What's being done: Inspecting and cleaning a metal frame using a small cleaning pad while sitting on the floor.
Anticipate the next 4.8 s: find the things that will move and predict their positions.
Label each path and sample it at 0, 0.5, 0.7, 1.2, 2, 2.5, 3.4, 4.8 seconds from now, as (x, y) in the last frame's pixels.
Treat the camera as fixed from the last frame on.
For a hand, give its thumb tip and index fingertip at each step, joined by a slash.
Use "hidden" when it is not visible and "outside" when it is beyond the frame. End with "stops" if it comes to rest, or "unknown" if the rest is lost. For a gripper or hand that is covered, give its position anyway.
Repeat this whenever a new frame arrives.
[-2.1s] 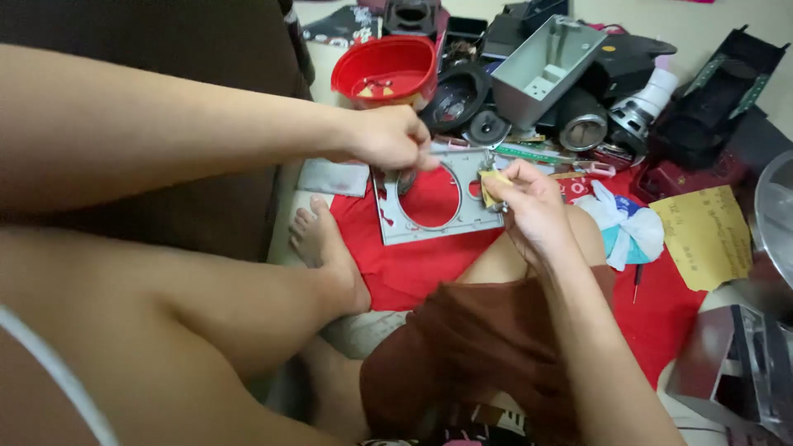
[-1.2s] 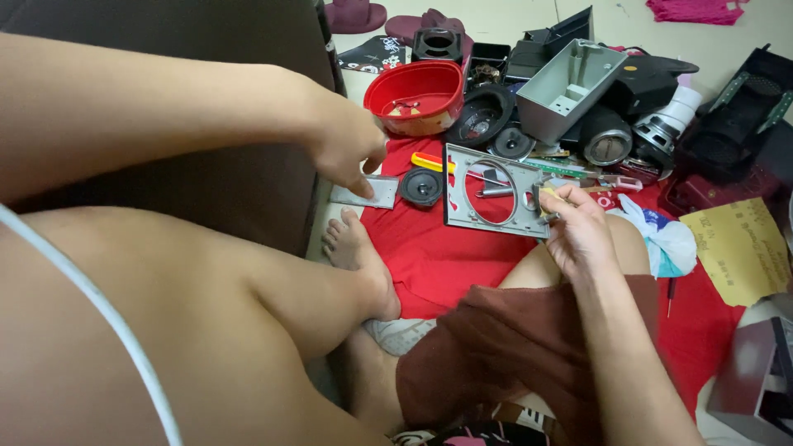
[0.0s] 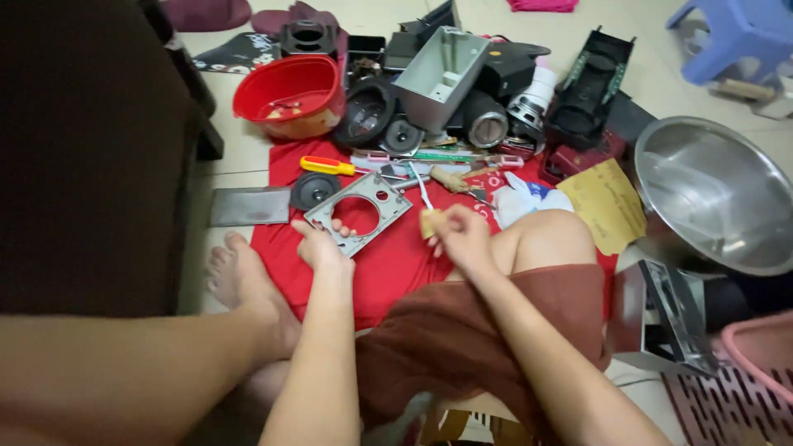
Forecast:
gray metal frame with round cutout: (358, 214) (377, 207) (386, 208) (377, 218) (388, 232) (394, 240) (374, 234) (395, 226)
small yellow sanding pad: (430, 223) (412, 243) (407, 256) (384, 255) (397, 245) (381, 268) (380, 272) hidden
left hand: (291, 219)/(321, 225) (307, 210)/(342, 216) (318, 214)/(349, 218) (312, 213)/(361, 220) (345, 238)/(358, 237) (348, 244)/(355, 254) (336, 250)/(360, 253) (360, 239)/(374, 254)
right hand: (434, 218)/(433, 222) (421, 233)/(423, 245) (406, 241)/(413, 252) (392, 252)/(395, 256) (413, 243)/(408, 244) (387, 264)/(392, 267) (379, 267)/(388, 264) (375, 260)/(385, 258)

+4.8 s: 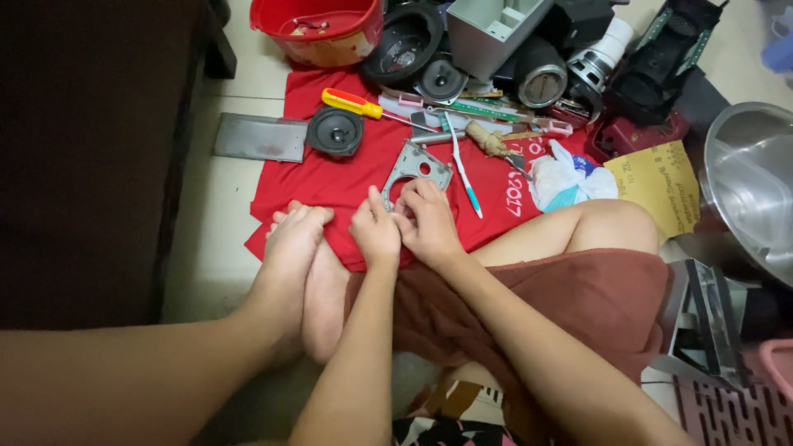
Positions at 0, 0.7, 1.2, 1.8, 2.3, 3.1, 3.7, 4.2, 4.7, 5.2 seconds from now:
gray metal frame with round cutout: (414, 178) (396, 206) (398, 203) (405, 204) (401, 204) (404, 206) (407, 199) stops
small yellow sanding pad: hidden (398, 188) (397, 183) (387, 192) (403, 182) (416, 176) (412, 236) (405, 237) stops
left hand: (373, 189)/(386, 208) (350, 192)/(388, 212) (350, 193)/(386, 212) (356, 191)/(389, 212) (356, 195)/(389, 213) (352, 195)/(385, 214) (356, 194)/(383, 207) (364, 193)/(385, 205) stops
right hand: (388, 215)/(401, 215) (410, 191)/(406, 177) (409, 192)/(403, 184) (404, 194)/(396, 186) (419, 182)/(415, 176) (427, 176)/(429, 172) (423, 235)/(422, 224) (415, 237)/(417, 229) stops

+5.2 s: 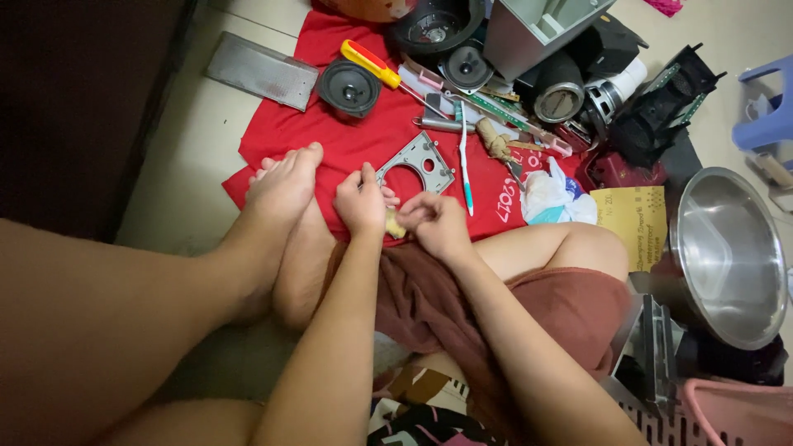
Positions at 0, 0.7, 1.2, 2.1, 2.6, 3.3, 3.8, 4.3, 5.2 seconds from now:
small yellow sanding pad: (394, 224) (420, 201) (397, 232) (454, 175) (394, 238) (398, 237) (398, 238) (468, 170) (429, 196)
left hand: (369, 166)/(383, 182) (369, 167)/(384, 182) (367, 168)/(383, 183) (343, 163)/(368, 173) (337, 164)/(360, 172) (339, 168)/(363, 175) stops
right hand: (402, 220)/(404, 212) (432, 201)/(436, 195) (404, 231)/(408, 224) (459, 174)/(470, 175) (399, 240)/(404, 229) (422, 196)/(427, 199) (408, 239)/(401, 229) (474, 170)/(474, 175) (430, 193)/(434, 197)

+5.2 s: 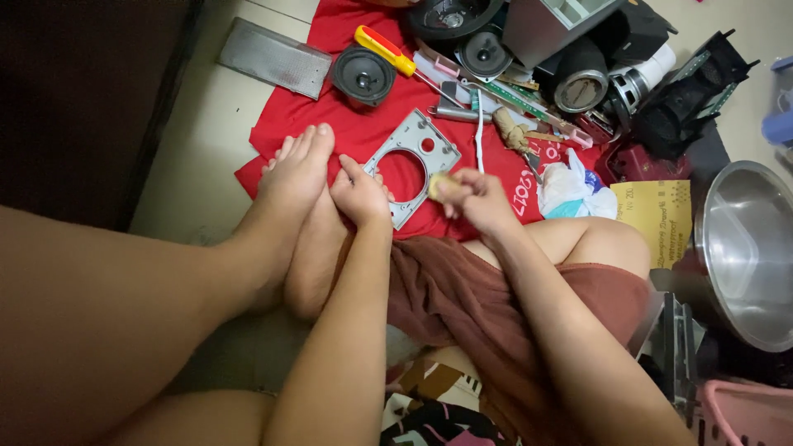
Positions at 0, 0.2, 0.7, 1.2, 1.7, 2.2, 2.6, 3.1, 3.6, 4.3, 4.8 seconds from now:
gray metal frame with round cutout: (406, 170) (407, 170) (410, 169) (425, 189) stops
small yellow sanding pad: (439, 187) (475, 162) (449, 178) (467, 160) (475, 163) (446, 177) (465, 163) (432, 189) (428, 171) (418, 169) (447, 153)
left hand: (340, 157)/(369, 167) (342, 155)/(370, 165) (344, 154)/(372, 167) (375, 155)/(392, 172) stops
right hand: (439, 184)/(444, 188) (475, 159)/(475, 166) (453, 176)/(453, 179) (471, 161)/(477, 158) (479, 168)/(480, 160) (449, 175)/(458, 177) (473, 164)/(475, 167) (441, 188)/(443, 185) (439, 177)/(431, 169) (425, 177)/(431, 179) (450, 158)/(457, 167)

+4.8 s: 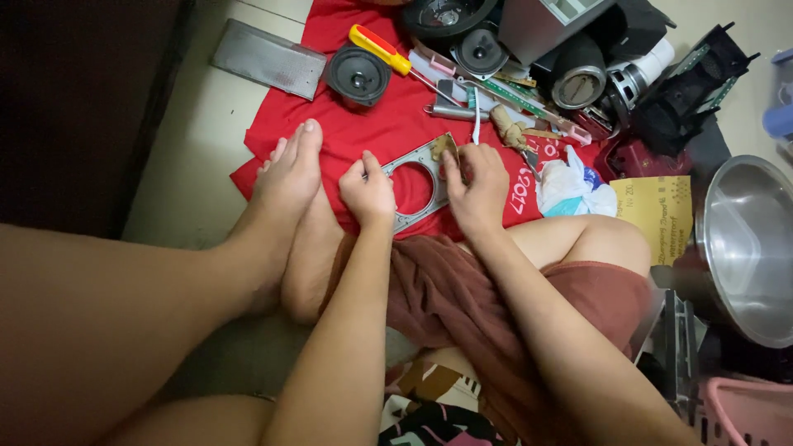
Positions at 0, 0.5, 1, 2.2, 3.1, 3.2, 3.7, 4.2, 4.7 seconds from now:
small yellow sanding pad: (444, 149) (420, 159) (426, 157) (411, 169) (442, 147) (432, 150) (431, 150) (425, 152) (447, 145)
right hand: (447, 154)/(453, 162) (422, 163)/(433, 169) (425, 163)/(437, 170) (410, 171)/(420, 172) (442, 151)/(450, 171) (434, 154)/(444, 171) (432, 154)/(440, 161) (429, 157)/(436, 164) (446, 151)/(454, 167)

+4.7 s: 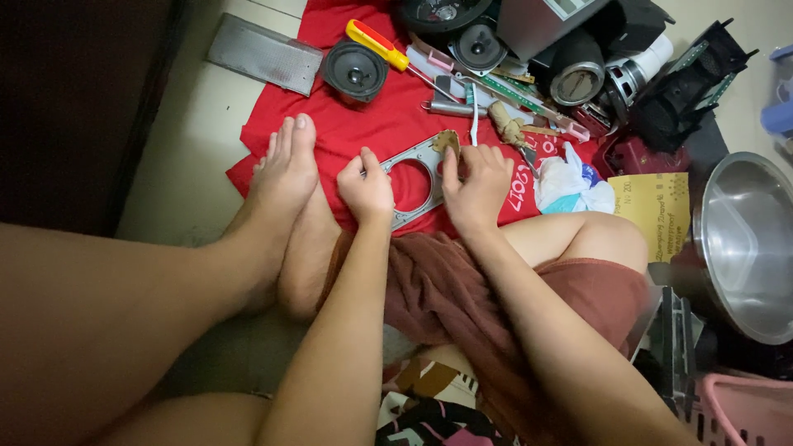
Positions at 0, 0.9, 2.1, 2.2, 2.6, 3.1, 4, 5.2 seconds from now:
small yellow sanding pad: (446, 142) (442, 145) (429, 144) (437, 142) (431, 145) (442, 144) (439, 144) (434, 143)
right hand: (445, 148)/(453, 165) (441, 151)/(450, 173) (429, 155)/(439, 175) (438, 152)/(448, 173) (433, 155)/(441, 177) (445, 154)/(451, 175) (440, 152)/(445, 172) (435, 149)/(440, 168)

